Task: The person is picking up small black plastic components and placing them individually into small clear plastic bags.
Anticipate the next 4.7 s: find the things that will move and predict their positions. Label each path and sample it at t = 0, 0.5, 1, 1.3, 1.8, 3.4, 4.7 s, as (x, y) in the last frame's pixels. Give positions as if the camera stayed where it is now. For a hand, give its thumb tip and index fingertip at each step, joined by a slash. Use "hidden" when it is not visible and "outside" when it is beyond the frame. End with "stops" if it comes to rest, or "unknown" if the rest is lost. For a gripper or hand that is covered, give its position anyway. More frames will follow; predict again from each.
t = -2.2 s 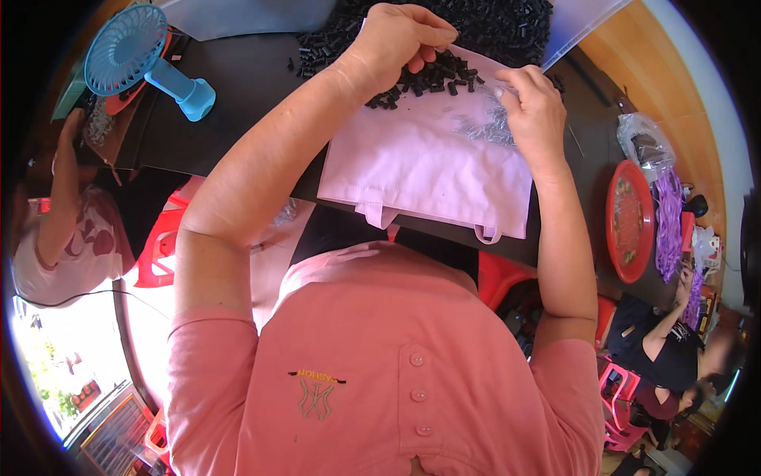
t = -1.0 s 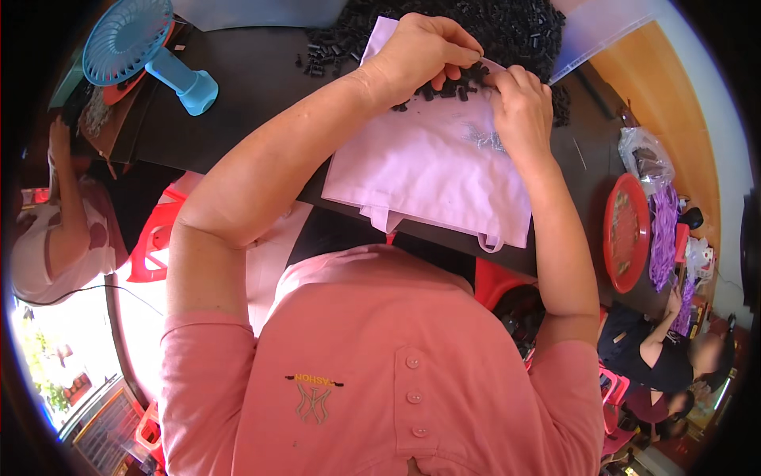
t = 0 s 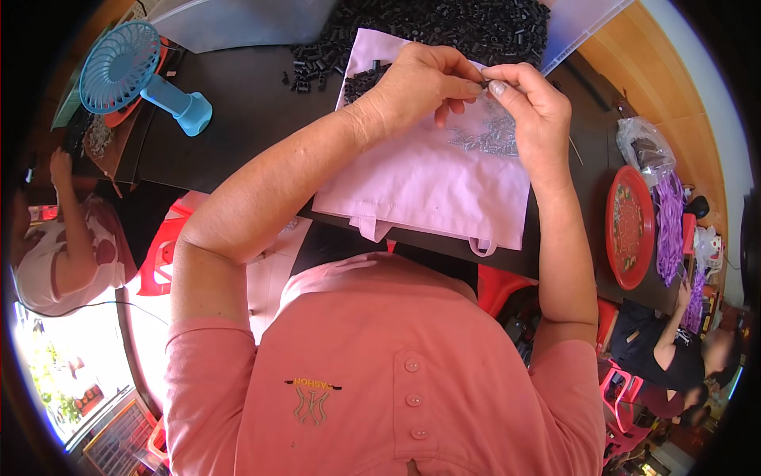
left hand: (478, 92)/(477, 86) (478, 92)/(475, 88) (477, 95)/(477, 90) (469, 92)/(469, 85) (471, 86)/(472, 85) outside (433, 87)/(443, 82)
right hand: (495, 85)/(488, 73) (492, 84)/(484, 71) (493, 85)/(491, 78) (489, 87)/(485, 78) (482, 88)/(479, 75) (493, 80)/(517, 57) (478, 104)/(467, 93)

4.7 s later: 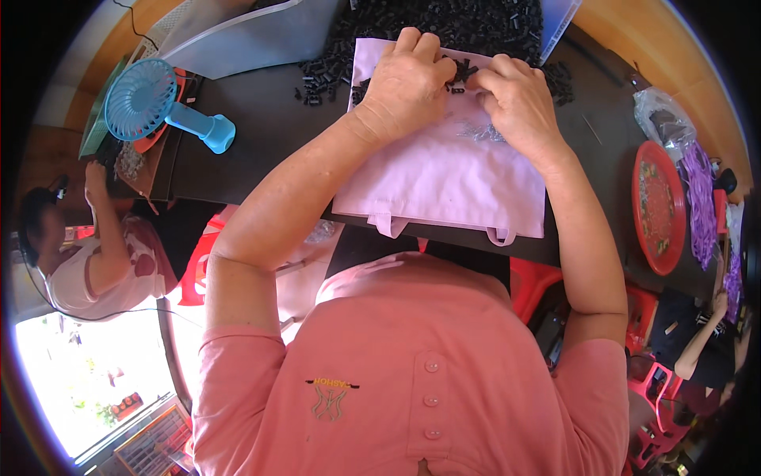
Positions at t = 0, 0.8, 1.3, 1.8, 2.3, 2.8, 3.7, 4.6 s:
left hand: (439, 84)/(447, 78) (434, 79)/(442, 72) (446, 74)/(450, 68) (449, 76)/(450, 72) (475, 76)/(476, 84) (472, 79)/(475, 91) (464, 70)/(469, 83) (432, 80)/(436, 66)
right hand: (487, 95)/(474, 86) (481, 98)/(474, 91) (490, 86)/(483, 82) (485, 93)/(477, 90) (484, 79)/(482, 72) (491, 78)/(482, 62) (480, 78)/(473, 69) (503, 66)/(495, 66)

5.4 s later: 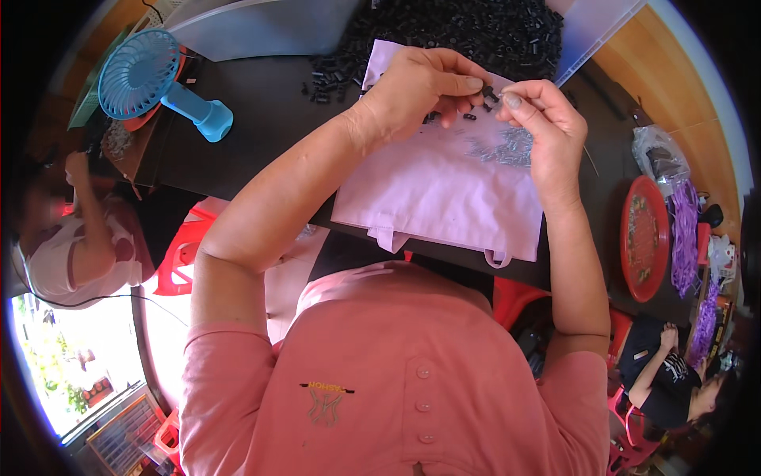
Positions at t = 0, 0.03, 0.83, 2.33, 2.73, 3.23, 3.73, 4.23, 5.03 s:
left hand: (478, 80)/(485, 83) (479, 83)/(486, 85) (486, 105)/(490, 100) (472, 82)/(473, 82) (478, 100)/(478, 97) (481, 102)/(482, 98) (489, 111)/(489, 105) stops
right hand: (509, 98)/(505, 93) (508, 98)/(505, 94) (503, 102)/(504, 100) (477, 118)/(475, 109) (489, 101)/(489, 91) (493, 103)/(491, 88) (504, 100)/(503, 87) (499, 101)/(499, 90) (497, 105)/(494, 96)

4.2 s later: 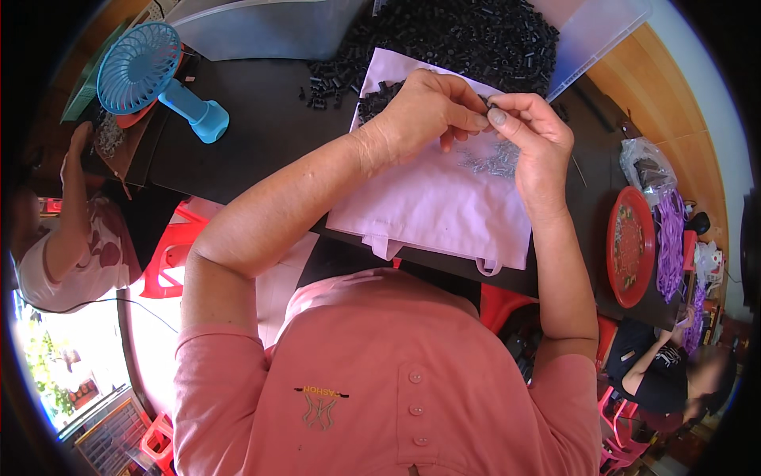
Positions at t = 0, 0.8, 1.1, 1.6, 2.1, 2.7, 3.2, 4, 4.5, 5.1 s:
right hand: (494, 114)/(494, 103) (492, 118)/(489, 109) (492, 118)/(490, 111) (492, 118)/(493, 111) (483, 126)/(486, 109) (475, 130)/(484, 105) (492, 115)/(486, 104) stops

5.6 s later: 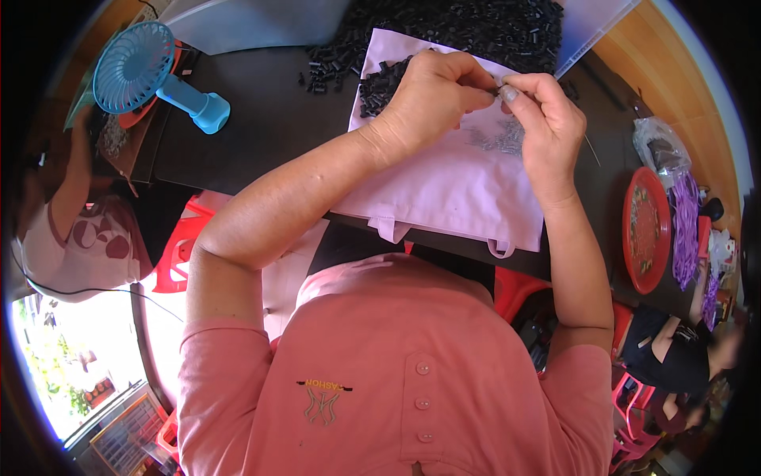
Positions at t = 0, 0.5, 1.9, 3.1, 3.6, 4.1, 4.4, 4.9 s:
right hand: (510, 91)/(512, 87) (500, 94)/(504, 90) (505, 89)/(501, 87) (498, 91)/(493, 88) (497, 91)/(492, 87) unknown

